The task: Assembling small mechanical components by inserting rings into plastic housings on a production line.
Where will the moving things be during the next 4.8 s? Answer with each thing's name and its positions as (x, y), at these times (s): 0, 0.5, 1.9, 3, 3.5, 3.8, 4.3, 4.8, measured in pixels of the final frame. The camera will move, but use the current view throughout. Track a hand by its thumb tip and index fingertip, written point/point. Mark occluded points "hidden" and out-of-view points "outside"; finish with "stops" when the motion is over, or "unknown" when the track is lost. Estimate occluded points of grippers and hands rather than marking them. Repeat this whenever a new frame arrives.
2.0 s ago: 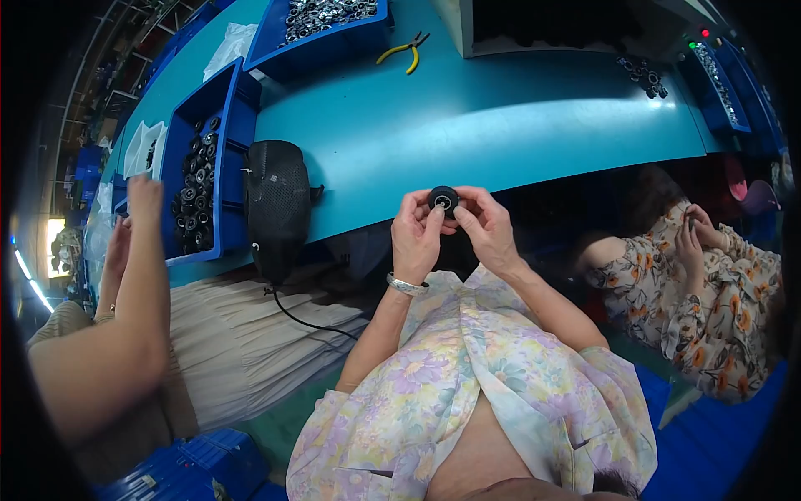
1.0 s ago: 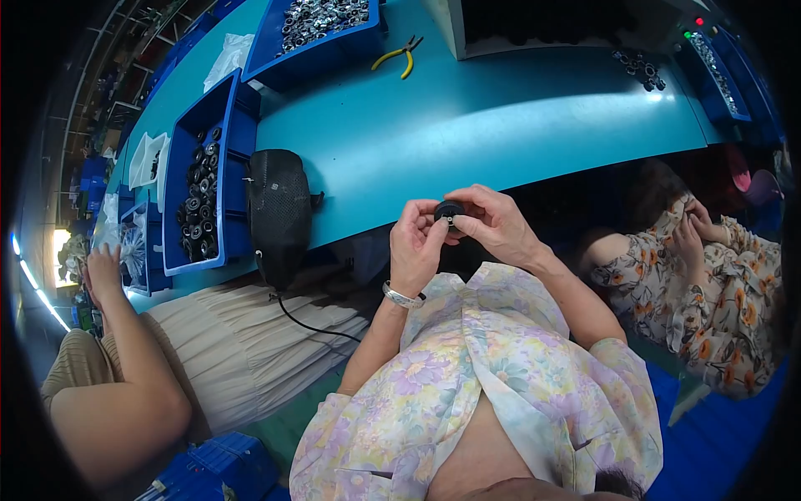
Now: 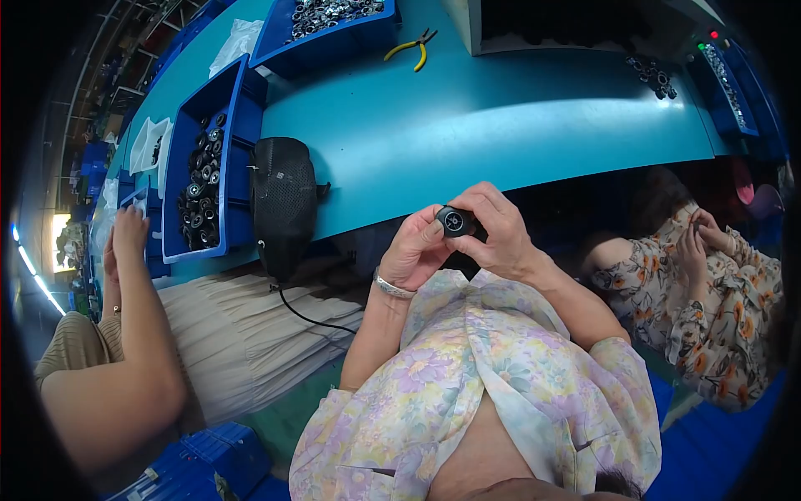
black wheel with chrome hub: (454, 222) (469, 210) (456, 220) stops
left hand: (442, 221)/(451, 217) (474, 243)/(445, 198) (450, 223)/(450, 203) (436, 217)/(442, 210) (447, 226)/(445, 211) (450, 227)/(447, 209) (462, 236)/(443, 206) (461, 242)/(449, 212)
right hand: (455, 237)/(454, 206) (478, 222)/(465, 191) (456, 242)/(461, 206) (451, 257)/(449, 211) (464, 218)/(457, 217) (466, 212)/(459, 218) (471, 209)/(464, 219) (473, 217)/(461, 217)

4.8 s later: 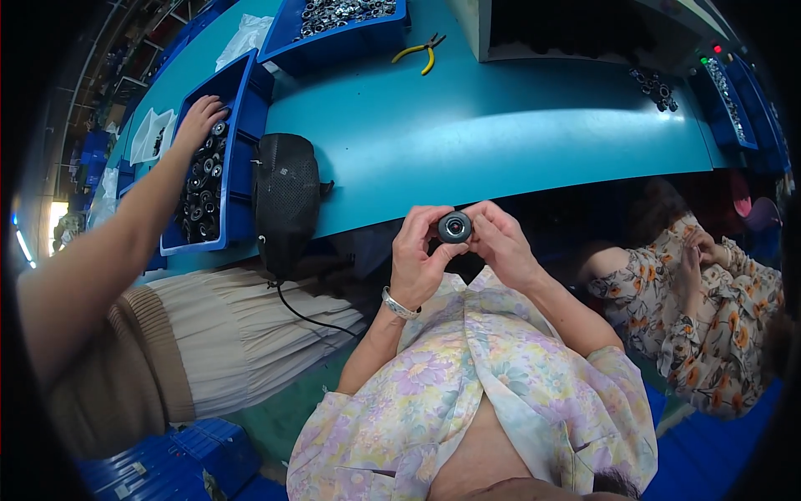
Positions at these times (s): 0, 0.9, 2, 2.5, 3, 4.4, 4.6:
black wheel with chrome hub: (454, 228) (458, 226) (468, 243) (461, 240) (462, 239) (457, 233) (456, 234)
left hand: (463, 244)/(452, 215) (443, 229)/(453, 206) (450, 238)/(466, 221) (438, 228)/(462, 216) (446, 235)/(460, 230) (458, 248)/(456, 223) (441, 239)/(460, 230)
right hand: (476, 220)/(464, 220) (471, 237)/(473, 223) (470, 242)/(471, 231) (466, 258)/(462, 222) (472, 237)/(466, 217) (466, 245)/(462, 223) (467, 237)/(462, 219)

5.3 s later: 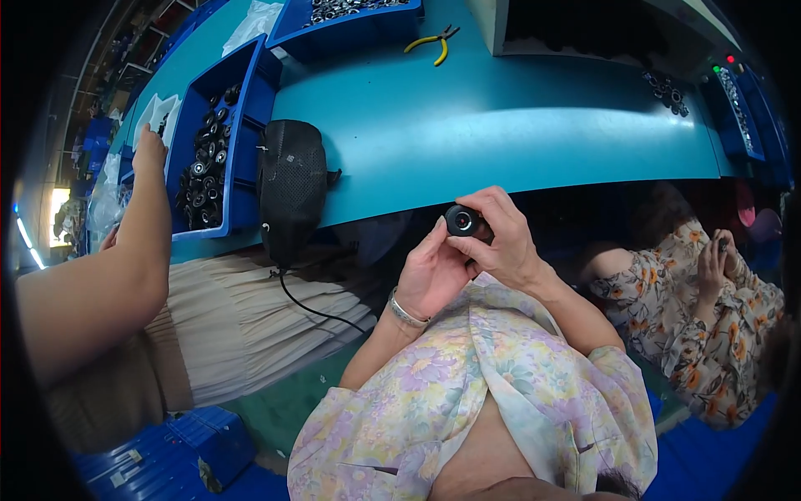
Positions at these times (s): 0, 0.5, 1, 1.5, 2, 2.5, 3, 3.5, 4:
black wheel with chrome hub: (462, 220) (452, 223) (457, 218) (397, 129) (256, 142) hidden hidden hidden hidden
left hand: (440, 218)/(472, 214) (431, 220)/(454, 220) (440, 221)/(454, 221) (441, 197)/(434, 188) (439, 190)/(432, 180) (446, 173)/(444, 169) (449, 173)/(447, 169) stops
right hand: (458, 241)/(464, 204) (451, 246)/(454, 205) (450, 245)/(454, 203) (389, 144)/(387, 117) (265, 160)/(252, 130) (523, 135)/(523, 127) outside (360, 35)/(373, 17) (362, 34)/(365, 25)

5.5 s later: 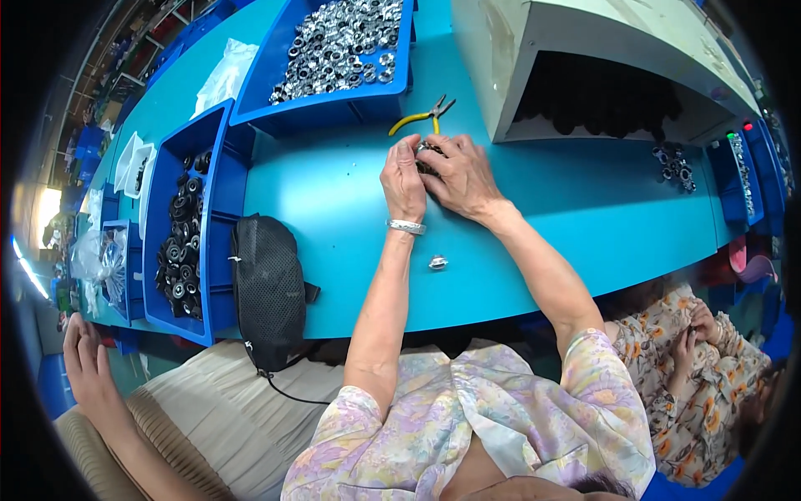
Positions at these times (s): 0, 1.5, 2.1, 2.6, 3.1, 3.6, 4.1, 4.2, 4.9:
handful of chrome hubs: (427, 157) (462, 192) (461, 172) stops
black rubber tire ring: hidden hidden hidden hidden hidden (637, 156) (597, 329) (581, 339) (546, 356)
left hand: (400, 144)/(417, 141) (469, 229)/(429, 162) (475, 272)/(449, 225) (477, 284)/(459, 245) (477, 287)/(455, 251) (471, 276)/(464, 248) (566, 329)/(565, 312) (565, 337)/(565, 323) (535, 345)/(549, 341)
right hand: (429, 177)/(426, 159) (488, 161)/(481, 146) (570, 153)/(568, 144) (556, 54)/(555, 39) (565, 44)/(568, 28) (654, 160)/(637, 147) (616, 338)/(598, 327) (600, 354)/(586, 344) (538, 373)/(549, 368)

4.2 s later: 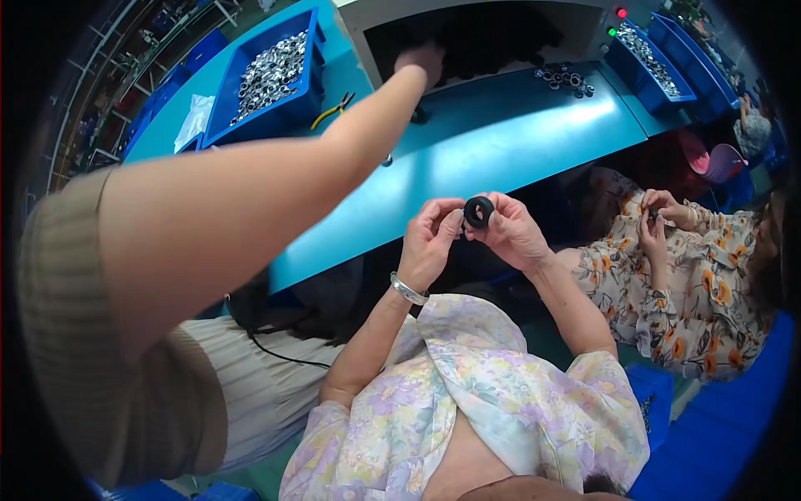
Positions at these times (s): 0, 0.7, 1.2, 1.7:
black rubber tire ring: (478, 212) (453, 238) (441, 239) (441, 243)
left hand: (462, 215)/(463, 208) (439, 231)/(445, 220) (439, 248)/(441, 242) (445, 261)/(435, 258)
right hand: (496, 213)/(486, 215) (453, 256)/(463, 251) (450, 257)/(453, 247) (446, 254)/(453, 255)

